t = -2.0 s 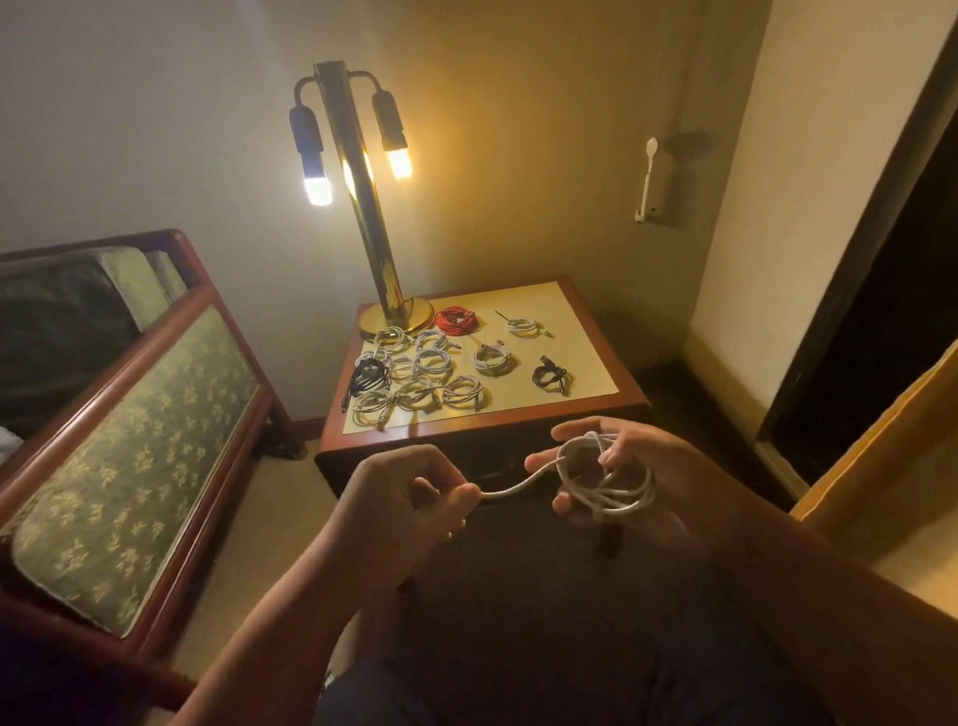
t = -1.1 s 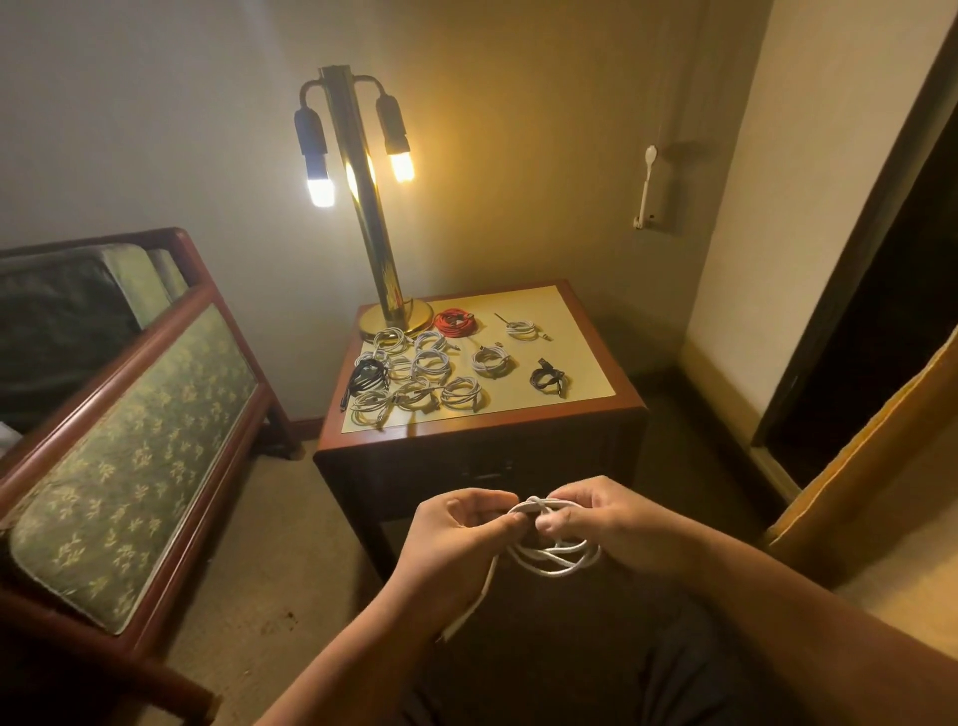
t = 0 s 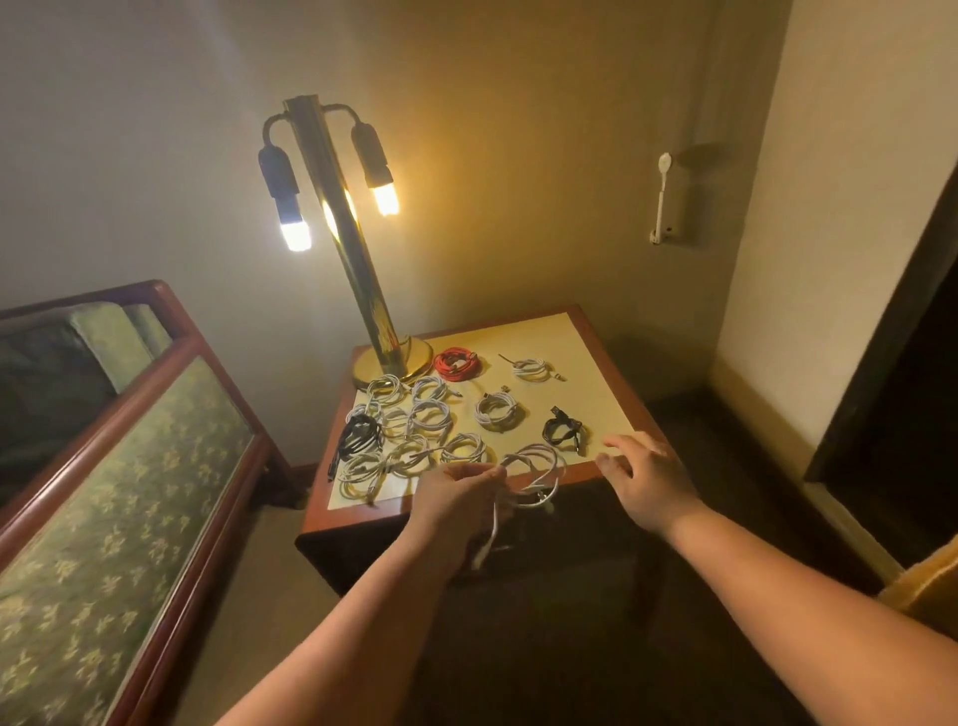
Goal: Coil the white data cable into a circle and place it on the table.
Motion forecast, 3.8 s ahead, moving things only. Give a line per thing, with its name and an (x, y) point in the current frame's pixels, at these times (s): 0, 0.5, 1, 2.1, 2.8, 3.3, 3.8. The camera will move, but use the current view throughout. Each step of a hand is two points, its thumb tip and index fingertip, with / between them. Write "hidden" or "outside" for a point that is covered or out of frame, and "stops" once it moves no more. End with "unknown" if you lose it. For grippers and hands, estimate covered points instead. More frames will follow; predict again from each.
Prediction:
white data cable, loosely coiled: (530, 475) (541, 397) stops
coiled green cable: hidden hidden hidden outside outside outside (290, 645)
left hand: (501, 475)/(503, 479) (519, 397)/(521, 399) (516, 389)/(517, 395) (364, 513)/(367, 507) outside outside (310, 647)/(309, 644)
right hand: (600, 454)/(602, 441) (555, 424)/(581, 397) (556, 425)/(578, 396) (397, 495)/(403, 482) (289, 705)/(312, 693) outside/(304, 717) (292, 618)/(302, 619)

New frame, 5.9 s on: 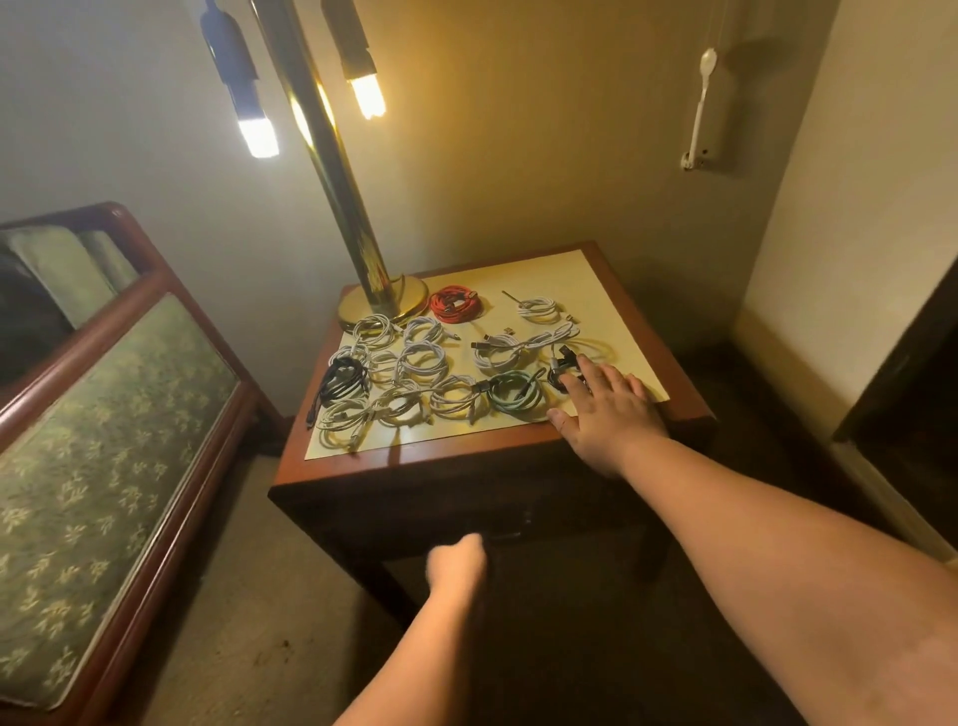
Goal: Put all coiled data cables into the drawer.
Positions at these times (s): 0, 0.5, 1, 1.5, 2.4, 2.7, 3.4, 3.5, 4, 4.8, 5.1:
coiled white cable: (344, 421) (344, 421) (344, 421) (344, 421) (348, 419) (328, 437) (394, 639) (397, 648) (391, 668) stops
coiled white cable: (398, 406) (398, 406) (398, 406) (398, 406) (388, 407) (395, 417) (432, 604) (453, 635) (474, 657) stops
coiled white cable: (454, 397) (454, 397) (454, 397) (454, 397) (454, 397) (454, 397) (454, 397) (454, 397) (454, 397) (425, 427) (367, 555)
coiled green cable: (513, 392) (513, 392) (513, 392) (513, 392) (513, 392) (513, 392) (513, 392) (513, 392) (513, 392) (493, 412) (436, 545)
wooden nightstand drawer: (501, 524) (500, 566) (510, 573) (527, 715) (531, 689) stops
left hand: (473, 544)/(470, 560) (441, 557)/(434, 578) (409, 560)/(396, 565) (404, 719)/(390, 702) (327, 462)/(345, 399) (317, 464)/(334, 438) (360, 658)/(381, 654) (369, 674)/(386, 651) (392, 536)/(412, 527) (423, 440)/(424, 439) (358, 576)/(351, 587)
right hand: (553, 406)/(564, 369) (555, 410)/(565, 394) (527, 537)/(555, 543) (553, 693)/(584, 692) (409, 421)/(382, 387) (404, 429)/(392, 413) (449, 607)/(443, 617) (469, 636)/(462, 643) (491, 476)/(480, 470) (511, 442)/(497, 423) (451, 565)/(452, 571)

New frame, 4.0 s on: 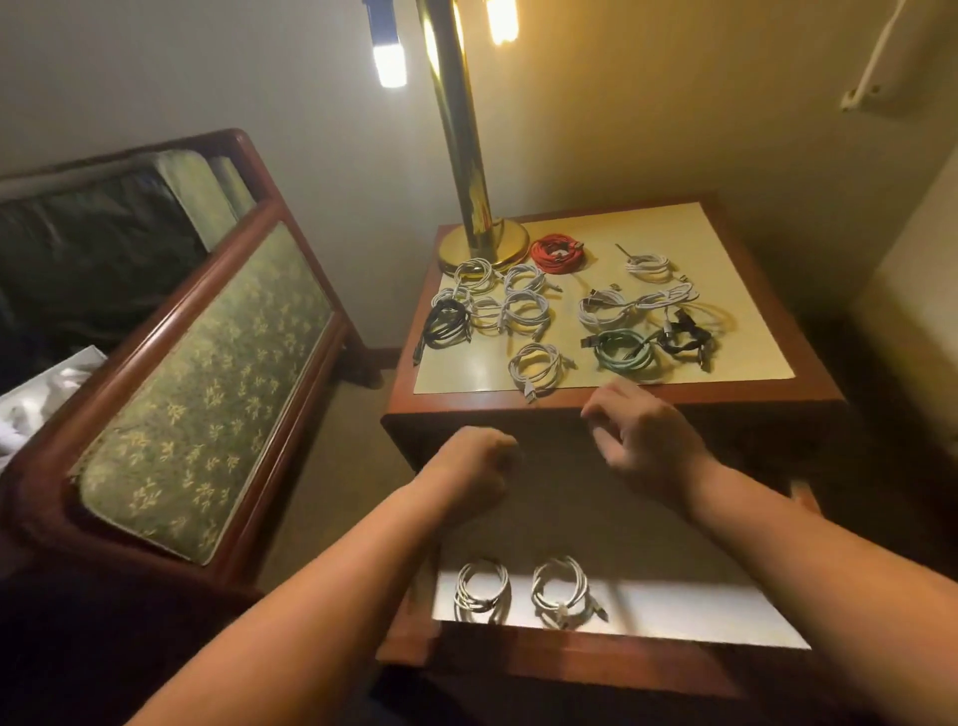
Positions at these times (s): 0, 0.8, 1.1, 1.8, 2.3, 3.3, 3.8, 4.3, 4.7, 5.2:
white data cable, loosely coiled: (665, 298) (665, 298) (665, 298) (665, 298) (665, 298) (665, 298) (665, 298) (665, 298) (664, 325) (693, 472)
coiled white cable: (534, 367) (536, 377) (473, 486) hidden hidden hidden (465, 530) stops
coiled green cable: (623, 350) (606, 370) (539, 488) (525, 520) stops
thick coiled white cable: (606, 310) (606, 310) (606, 310) (606, 310) (612, 310) (585, 456) (587, 538) (574, 527) stops
small coiled black cable: (684, 338) (684, 338) (684, 338) (684, 338) (685, 342) (626, 462) (628, 525) (635, 530) stops
coiled white cable: (525, 308) (525, 308) (525, 308) (525, 308) (525, 308) (525, 308) (525, 308) (525, 308) (537, 334) (602, 485)
left hand: (496, 473)/(513, 468) (536, 389)/(536, 388) (466, 503)/(462, 512) (513, 463)/(514, 466) (606, 342)/(602, 310) (593, 487)/(591, 477) (583, 556)/(582, 554) (541, 339)/(555, 304) (536, 347)/(549, 324) (616, 489)/(614, 475)
right hand: (599, 432)/(590, 425) (623, 401)/(611, 381) (554, 507)/(554, 512) (606, 457)/(594, 449) (698, 363)/(684, 340) (645, 490)/(635, 470) (633, 546)/(623, 530) (693, 329)/(679, 297) (691, 335)/(675, 322) (718, 465)/(700, 458)

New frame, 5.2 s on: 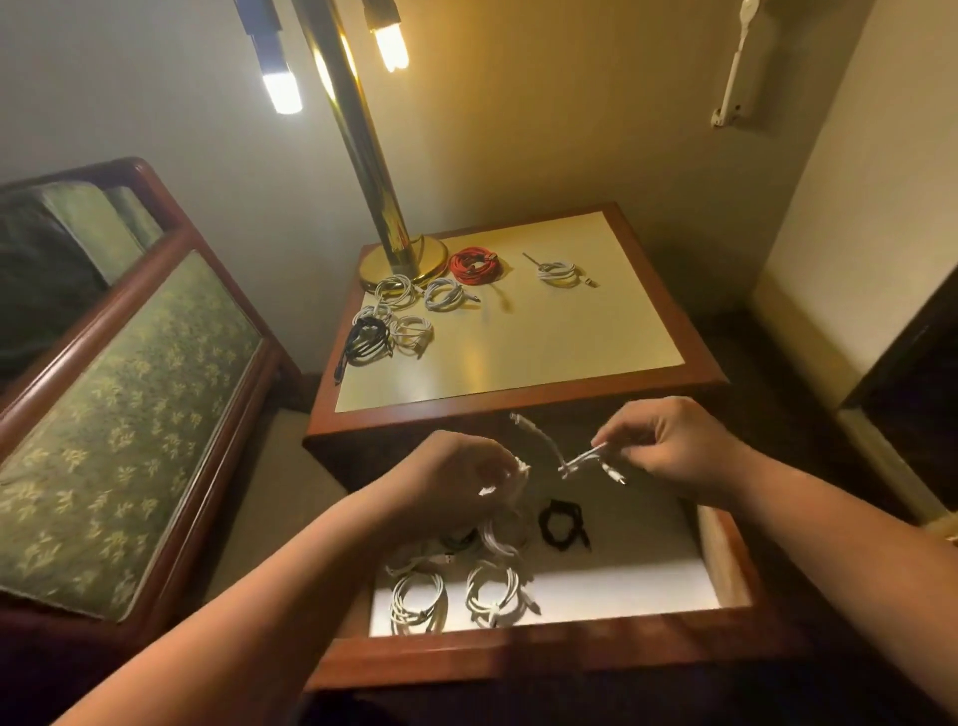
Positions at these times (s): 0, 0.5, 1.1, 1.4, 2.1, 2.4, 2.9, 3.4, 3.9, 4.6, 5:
white data cable, loosely coiled: (590, 460) (606, 579) hidden hidden (625, 581) stops
coiled white cable: (510, 482) (558, 580) (550, 585) stops
large coiled black cable: (367, 338) (367, 338) (367, 338) (369, 336) (373, 450) (415, 498) stops
small coiled white cable: (410, 335) (410, 335) (410, 335) (406, 328) (426, 384) (465, 490) (478, 481) stops
small coiled white cable: (371, 314) (371, 314) (371, 314) (371, 314) (371, 314) (371, 314) (371, 314) (371, 314) (378, 344) (508, 492) (513, 478)
coiled white cable: (443, 295) (443, 295) (443, 295) (443, 295) (443, 295) (443, 295) (443, 295) (443, 295) (441, 308) (555, 492) (567, 484)
left hand: (520, 484)/(521, 471) (561, 589)/(557, 594) (368, 384)/(370, 360) (360, 358)/(369, 320) (356, 477)/(371, 458) (393, 522)/(392, 520) (400, 534)/(411, 526) (375, 360)/(374, 326) (382, 342)/(383, 332) (502, 501)/(505, 500) (506, 490)/(512, 484)
right hand: (615, 451)/(597, 447) (626, 563)/(604, 564) (468, 392)/(452, 383) (405, 362)/(398, 340) (435, 392)/(424, 380) (487, 494)/(475, 487) (488, 506)/(489, 511) (443, 340)/(433, 316) (454, 312)/(446, 309) (571, 504)/(559, 496) (577, 489)/(573, 487)

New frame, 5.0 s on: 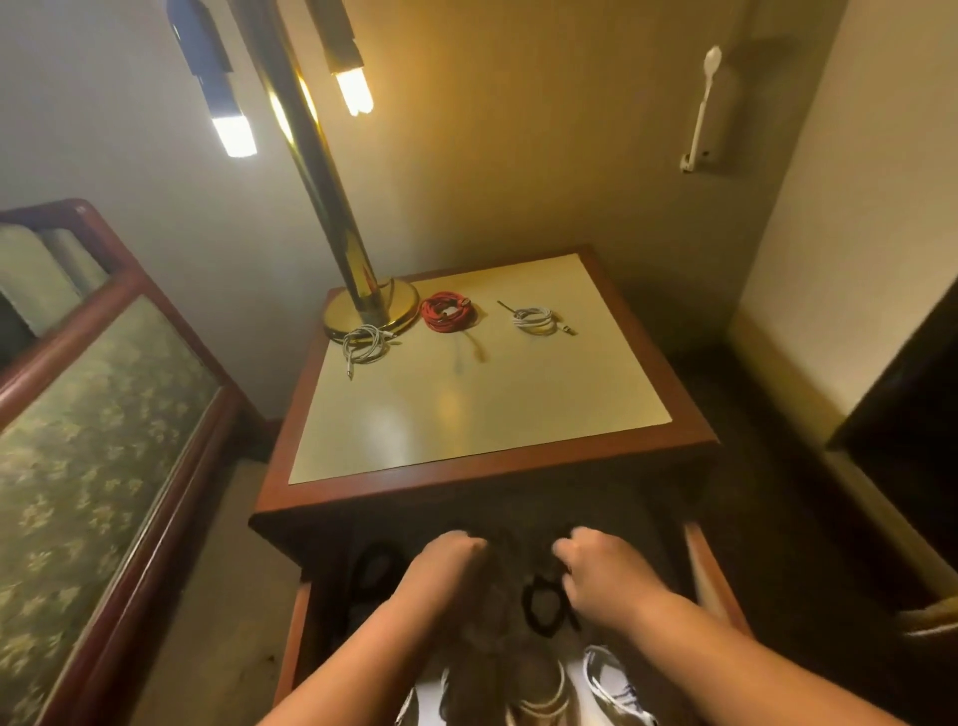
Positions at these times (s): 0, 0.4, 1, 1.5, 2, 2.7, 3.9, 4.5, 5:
coiled white cable: (365, 343) (365, 343) (373, 348) (411, 401) (450, 476) (565, 495) hidden hidden hidden
coiled red cable: (448, 311) (448, 311) (436, 312) (473, 394) (608, 617) (621, 596) stops
coiled white cable with tie: (533, 319) (533, 319) (533, 319) (533, 319) (533, 319) (533, 319) (533, 319) (529, 329) (539, 527)
left hand: (483, 564)/(490, 556) (395, 407)/(392, 389) (378, 353)/(380, 337) (408, 424)/(410, 403) (451, 509)/(456, 489) (563, 541)/(574, 517) (493, 432)/(467, 381) stops
right hand: (562, 564)/(558, 559) (462, 368)/(457, 352) (453, 327)/(442, 315) (499, 422)/(478, 389) (646, 631)/(605, 619) (600, 507)/(592, 502) (547, 356)/(545, 342) (544, 333)/(527, 331) (583, 571)/(549, 544)

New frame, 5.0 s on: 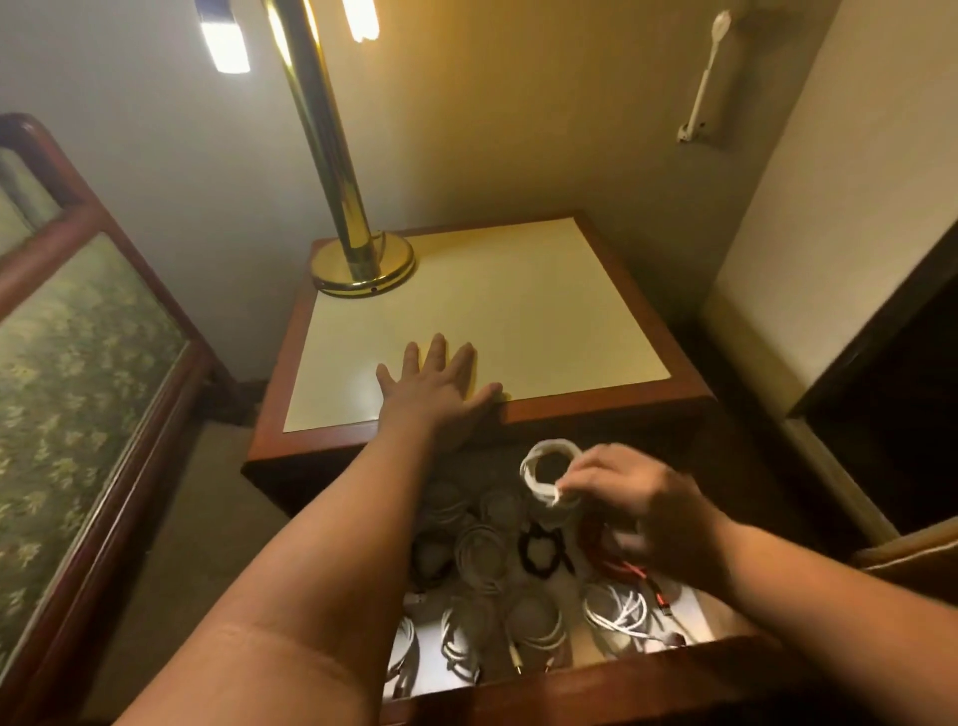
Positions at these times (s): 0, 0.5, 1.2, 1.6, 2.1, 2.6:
coiled white cable with tie: (551, 472) (551, 492) (565, 506) (565, 506) hidden hidden
wooden nightstand drawer: (539, 651) (539, 651) (538, 713) (531, 705) (502, 554) (490, 482)
left hand: (497, 383)/(469, 339) (496, 385)/(469, 340) outside/(428, 675) outside/(411, 718) (400, 590)/(414, 543) (397, 484)/(380, 397)
right hand: (593, 512)/(561, 487) (578, 507)/(554, 497) outside/(599, 659) (608, 723)/(590, 669) (571, 555)/(549, 503) (558, 450)/(548, 371)

